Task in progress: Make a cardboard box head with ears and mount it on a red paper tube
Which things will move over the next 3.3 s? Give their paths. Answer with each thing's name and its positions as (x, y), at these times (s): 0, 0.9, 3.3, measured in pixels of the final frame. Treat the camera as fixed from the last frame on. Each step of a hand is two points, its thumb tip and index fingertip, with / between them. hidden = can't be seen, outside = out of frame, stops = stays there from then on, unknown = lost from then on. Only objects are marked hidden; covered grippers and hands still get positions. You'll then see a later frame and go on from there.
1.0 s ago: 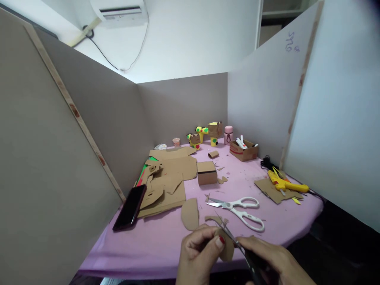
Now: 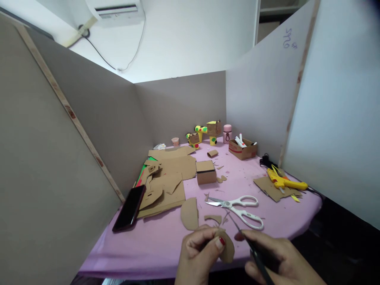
black-handled scissors: (252, 250) (245, 237) (245, 251)
oval cardboard ear: (226, 246) (227, 237) (225, 242)
oval cardboard ear: (227, 247) (228, 237) (226, 242)
left hand: (225, 238)/(229, 257) (229, 237)/(231, 238) (228, 239)/(225, 238)
right hand: (242, 260)/(230, 233) (229, 243)/(228, 226) (239, 278)/(229, 240)

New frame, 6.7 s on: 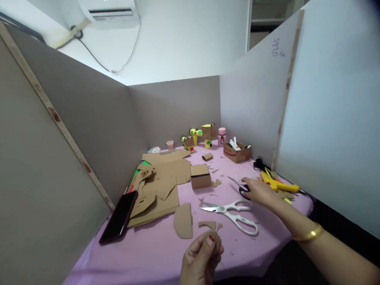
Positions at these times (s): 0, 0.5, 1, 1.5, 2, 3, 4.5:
oval cardboard ear: (213, 241) (209, 230) (224, 242) (214, 242) (211, 240) (224, 253) (213, 245)
oval cardboard ear: (214, 241) (210, 230) (227, 243) (216, 241) (212, 240) (225, 254) (214, 245)
left hand: (215, 235)/(214, 236) (209, 223)/(209, 222) (220, 233)/(232, 229) (210, 234)/(224, 232) (206, 238)/(214, 228) (225, 259)/(223, 236) (204, 234)/(211, 234)
right hand: (241, 189)/(240, 182) (217, 223)/(215, 226) (228, 235)/(230, 249) (221, 242)/(219, 254) (220, 255)/(224, 266) (231, 265)/(237, 278) (232, 255)/(220, 255)

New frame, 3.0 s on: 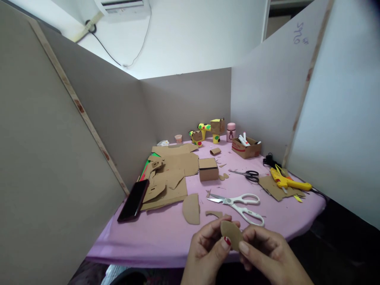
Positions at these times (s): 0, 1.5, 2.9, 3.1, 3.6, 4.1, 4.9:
oval cardboard ear: (231, 235) (220, 229) (208, 176) (206, 167) (200, 156) (199, 163) (201, 165)
oval cardboard ear: (232, 236) (221, 228) (215, 174) (213, 165) (215, 155) (213, 161) (213, 163)
left hand: (233, 239)/(231, 221) (212, 218)/(219, 220) (215, 178)/(211, 178) (213, 168)/(210, 169) (200, 155)/(200, 158) (197, 161)/(197, 163) (199, 163)/(198, 165)
right hand: (238, 245)/(242, 257) (238, 238)/(227, 237) (215, 178)/(216, 185) (214, 164)/(214, 166) (217, 154)/(217, 158) (215, 159)/(215, 163) (216, 162)/(215, 165)

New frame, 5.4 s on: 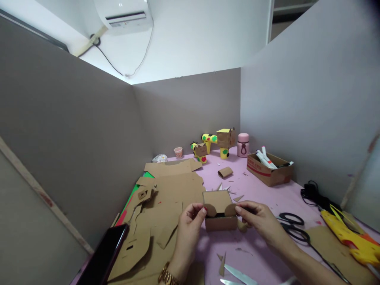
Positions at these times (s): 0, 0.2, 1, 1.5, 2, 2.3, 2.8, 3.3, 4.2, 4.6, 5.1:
oval cardboard ear: (210, 210) (210, 209) (211, 209) (210, 207) (197, 217) hidden hidden hidden hidden hidden hidden
oval cardboard ear: (231, 210) (231, 209) (231, 210) (232, 209) (247, 209) (251, 235) (251, 240) (251, 240) (250, 237) (245, 211) (240, 201)
left hand: (206, 207)/(205, 208) (206, 208)/(205, 209) (206, 212)/(209, 211) (203, 208)/(204, 209) (195, 210)/(194, 215) (192, 214)/(194, 218) (216, 228)/(201, 189) (220, 231)/(206, 193) (193, 218)/(195, 209) (215, 232)/(200, 193) (217, 220)/(207, 197)
right hand: (234, 207)/(232, 210) (235, 206)/(233, 210) (236, 208)/(233, 209) (238, 206)/(235, 207) (246, 205)/(247, 209) (250, 230)/(251, 233) (228, 230)/(232, 186) (233, 229)/(230, 189) (256, 238)/(254, 233) (247, 210)/(249, 213) (244, 201)/(247, 204)

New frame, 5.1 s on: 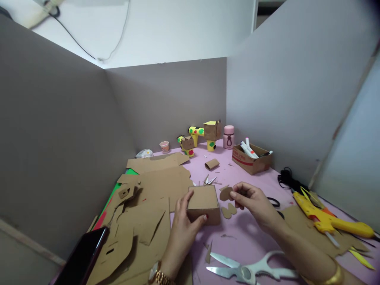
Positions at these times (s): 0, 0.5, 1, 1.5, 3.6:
white kitchen scissors: (251, 272) (251, 272) (251, 272) (251, 272) (271, 187)
oval cardboard ear: (226, 193) (232, 210) (242, 215) (246, 234) (246, 234)
half-round cardboard piece: (185, 271) (185, 271) (185, 271) (185, 271) (149, 217)
left hand: (204, 214)/(194, 192) (205, 214)/(189, 191) (168, 198)/(164, 188) (182, 215)/(184, 215) (141, 203)/(139, 191)
right hand: (230, 193)/(232, 195) (230, 201)/(235, 208) (240, 212)/(245, 210) (232, 210)/(234, 211) (286, 193)/(276, 189)

